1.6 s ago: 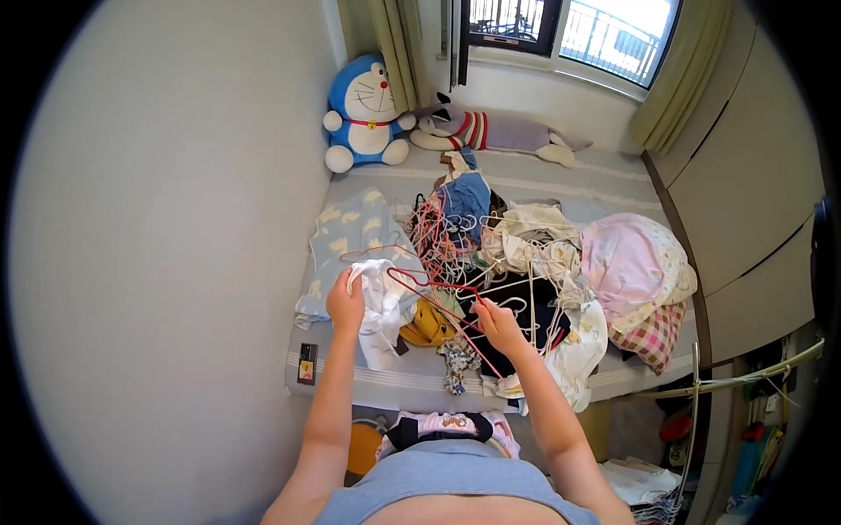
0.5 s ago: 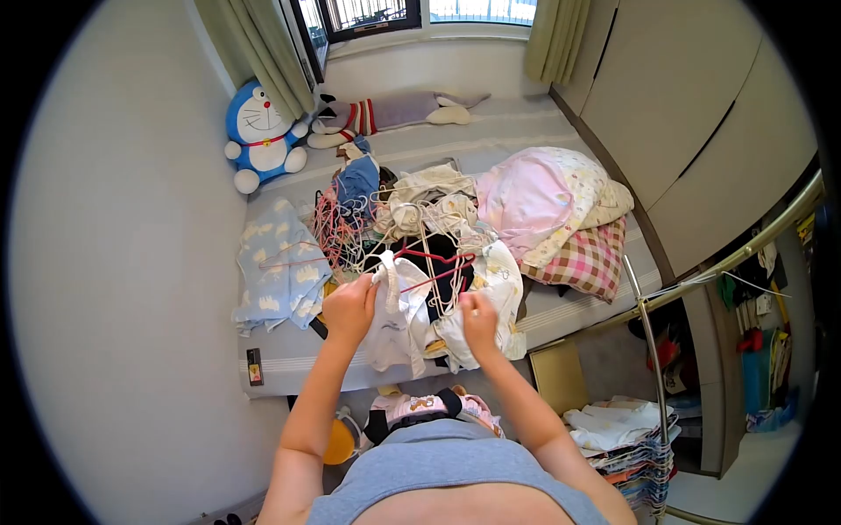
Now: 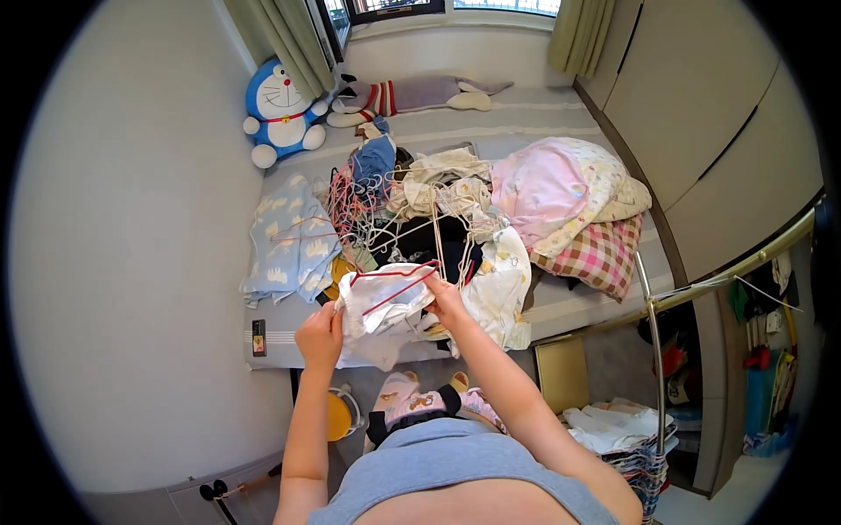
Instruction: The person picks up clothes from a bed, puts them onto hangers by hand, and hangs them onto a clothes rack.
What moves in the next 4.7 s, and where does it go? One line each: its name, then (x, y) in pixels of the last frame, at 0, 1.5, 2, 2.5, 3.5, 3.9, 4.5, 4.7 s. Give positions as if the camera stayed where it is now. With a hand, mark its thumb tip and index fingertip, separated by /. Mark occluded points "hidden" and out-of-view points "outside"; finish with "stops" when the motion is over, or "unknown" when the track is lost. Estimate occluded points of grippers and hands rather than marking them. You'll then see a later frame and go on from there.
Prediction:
white garment: (384, 312) (430, 362) (526, 377) (606, 411) (606, 431) (610, 414) stops
red hanger: (398, 282) (441, 356) (563, 396) (619, 416) hidden hidden hidden hidden
small cream garment: (493, 308) (493, 308) (493, 308) (493, 308) (493, 308) (493, 308) (493, 308) (467, 307)
left hand: (338, 311)/(337, 310) (403, 327)/(404, 324) (505, 332)/(499, 328) (609, 422)/(621, 412) (608, 410)/(613, 404) (526, 373)/(529, 364) (399, 329)/(402, 322) (420, 316)/(421, 304)
right hand: (426, 275)/(422, 283) (463, 367)/(472, 368) (584, 417)/(586, 416) (617, 427)/(616, 422) (625, 426)/(612, 436) (563, 364)/(557, 375) (501, 324)/(503, 330) (480, 290)/(478, 296)

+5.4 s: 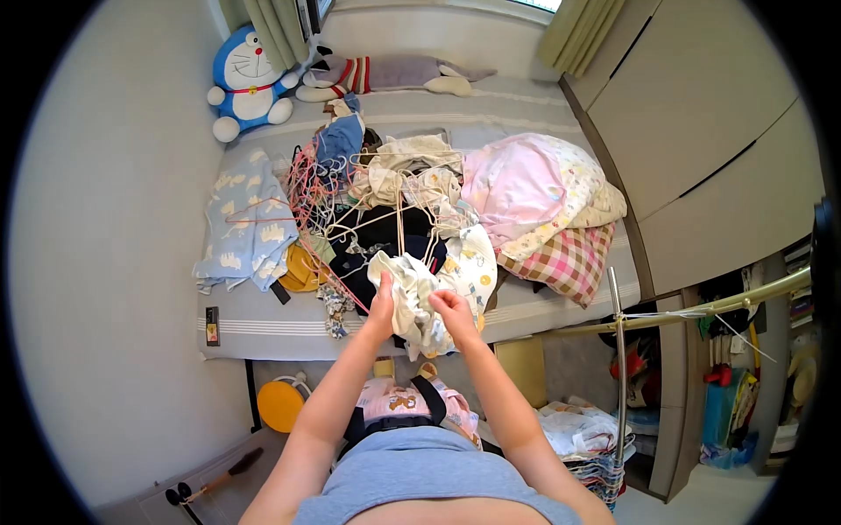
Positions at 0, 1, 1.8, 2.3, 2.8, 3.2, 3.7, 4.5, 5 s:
small cream garment: (414, 299) (419, 328) (287, 327) (281, 313) (292, 292) (294, 297) (303, 294) (292, 277) (242, 291)
pink hanger: (335, 278) (335, 278) (335, 278) (335, 278) (335, 278) (373, 257) (353, 241) (371, 225) (285, 291)
left hand: (383, 271)/(411, 273) (406, 322)/(407, 301) (255, 312)/(261, 312) (258, 302)/(262, 301) (270, 281)/(275, 282) (272, 286)/(276, 287) (284, 279)/(283, 280) (262, 254)/(265, 255) (210, 254)/(214, 258)
right hand: (432, 297)/(430, 294) (397, 319)/(391, 314) (346, 296)/(348, 292) (348, 253)/(352, 247) (418, 197)/(432, 190) (397, 288)/(406, 288) (382, 259)/(377, 265) (355, 292)/(364, 284) (300, 305)/(300, 299)

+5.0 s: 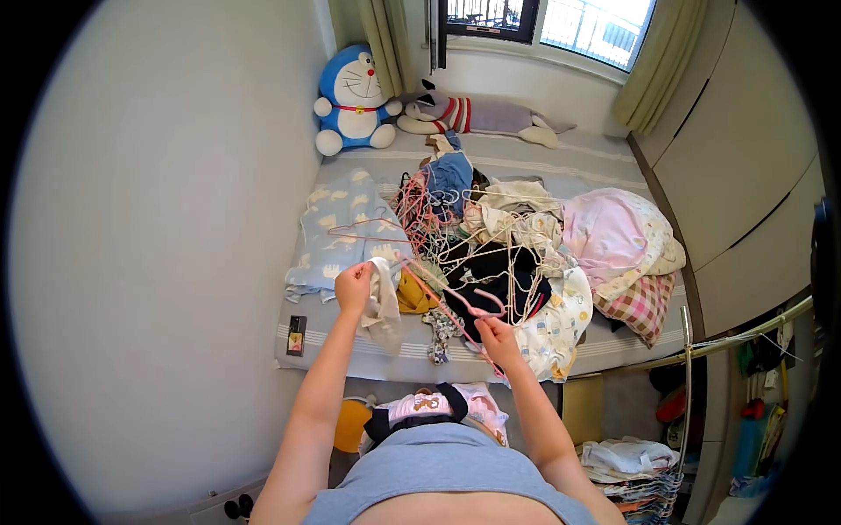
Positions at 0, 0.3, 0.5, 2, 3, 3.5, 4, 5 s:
small cream garment: (381, 304) (385, 294) (407, 293) (442, 323) (594, 413) (622, 436) (640, 428) (625, 459)
pink hanger: (453, 308) (448, 327) (448, 324) (485, 280) (638, 417) (664, 442) (672, 430) (663, 464)
left hand: (370, 263)/(369, 268) (392, 277)/(391, 277) (411, 286)/(409, 284) (417, 286)/(414, 282) (617, 408)/(615, 405) (635, 414)/(638, 408) (658, 412)/(670, 405) (669, 455)/(672, 455)
right hand: (478, 322)/(474, 316) (462, 334)/(454, 325) (456, 323)/(451, 314) (479, 352)/(484, 349) (627, 424)/(633, 418) (656, 454)/(655, 455) (655, 446)/(656, 439) (656, 461)/(655, 460)

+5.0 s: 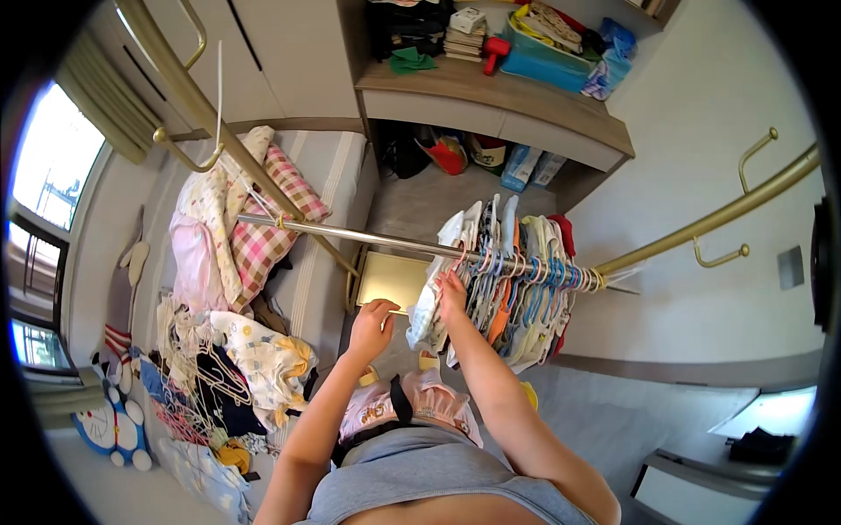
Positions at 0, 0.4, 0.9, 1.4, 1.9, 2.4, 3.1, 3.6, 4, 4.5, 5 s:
small cream garment: (430, 304) (430, 285) stops
yellow-trimmed printed baby shirt: (276, 371) (276, 371) (276, 371) (264, 375) (210, 432) (188, 468) (206, 455) (204, 477) (209, 469) (203, 473) (202, 476)
white hanger: hidden hidden hidden hidden hidden hidden hidden hidden (204, 390) (201, 412) (185, 452)
left hand: (392, 318)/(397, 309) (365, 334)/(366, 325) (271, 413)/(268, 407) (250, 466)/(247, 460) (232, 456)/(221, 454) (173, 469)/(167, 463) (211, 485)/(206, 481) (183, 499)/(183, 492) (203, 481)/(210, 477) (206, 490)/(209, 487) (195, 489)/(195, 486)
right hand: (441, 276)/(445, 270) (438, 287)/(448, 277) (301, 351)/(298, 347) (272, 389)/(279, 380) (210, 441)/(210, 442) (191, 473)/(166, 459) (187, 430)/(197, 428) (212, 443)/(216, 442) (212, 405)/(217, 403) (187, 392)/(191, 397) (174, 435)/(182, 437)

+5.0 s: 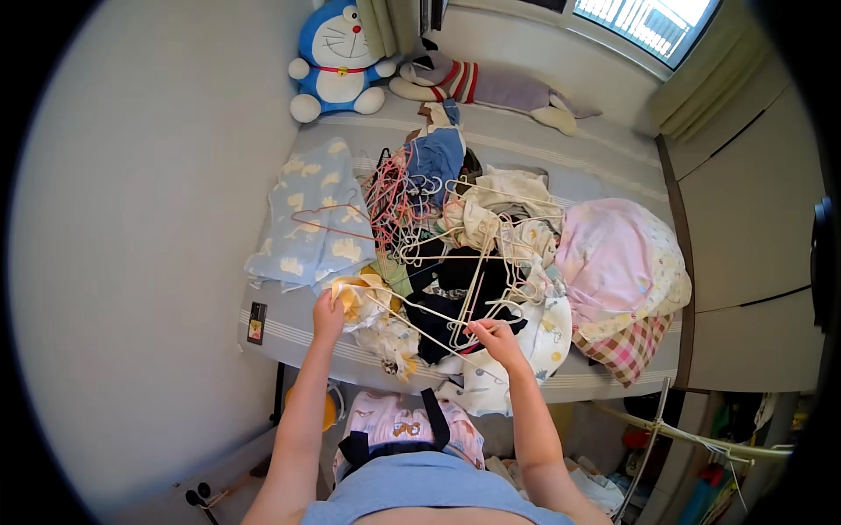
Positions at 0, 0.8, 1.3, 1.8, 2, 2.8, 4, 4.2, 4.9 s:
yellow-trimmed printed baby shirt: (373, 319) (445, 361) (460, 361) (407, 353) (407, 361) (436, 376) (540, 478) (537, 505) (555, 521)
white hanger: (440, 335) (485, 368) (506, 361) (455, 338) (452, 358) (454, 377) (567, 517) outside outside
left hand: (338, 297)/(340, 291) (490, 372)/(486, 361) (488, 354)/(494, 337) (368, 356)/(375, 341) (346, 360)/(353, 349) (385, 385)/(393, 377) (551, 518)/(554, 514) (564, 505)/(563, 506) outside/(579, 522)
right hand: (472, 325)/(466, 334) (533, 336)/(522, 349) (486, 383)/(495, 367) (464, 381)/(465, 366) (478, 380)/(478, 372) (477, 397)/(509, 400) outside outside outside

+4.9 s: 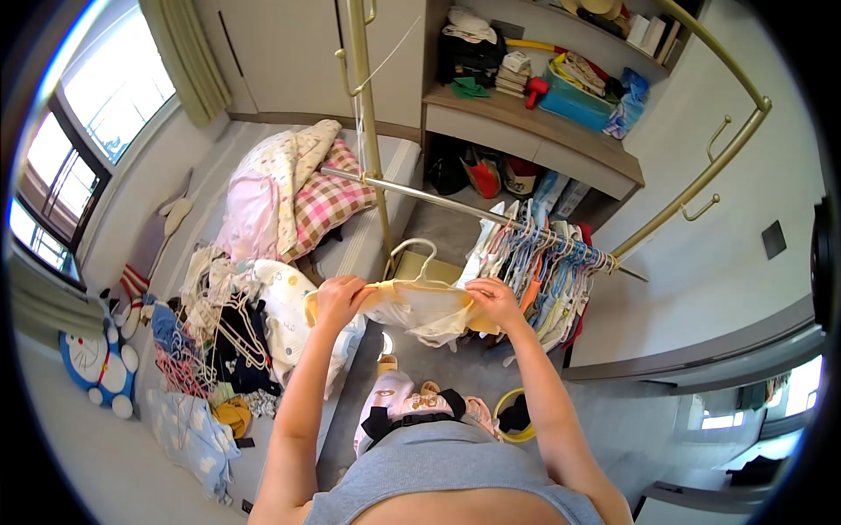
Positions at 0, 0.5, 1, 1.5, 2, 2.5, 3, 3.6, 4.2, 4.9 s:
yellow-trimmed printed baby shirt: (414, 308) (406, 286) (415, 257) (465, 251) (466, 258) stops
white hanger: (417, 278) (429, 253) (430, 249) (481, 234) hidden hidden hidden hidden hidden hidden
white patterned baby garment: (300, 322) (300, 322) (300, 322) (300, 322) (300, 322) (300, 322) (287, 313) (244, 324) (220, 370) (224, 404)
left hand: (374, 289)/(363, 291) (348, 257)/(339, 254) (381, 243)/(374, 228) (450, 250)/(446, 251) (447, 250)/(443, 254) (344, 319)/(344, 319) (267, 383)/(270, 382) (265, 375)/(256, 370) (198, 384)/(186, 379) (221, 439)/(218, 433)
right hand: (468, 295)/(468, 286) (455, 272)/(456, 270) (437, 276)/(438, 271) (469, 245)/(473, 241) (485, 254)/(491, 260) (361, 286)/(371, 294) (295, 338)/(299, 320) (240, 342)/(237, 351) (216, 354)/(209, 347) (210, 370)/(214, 370)

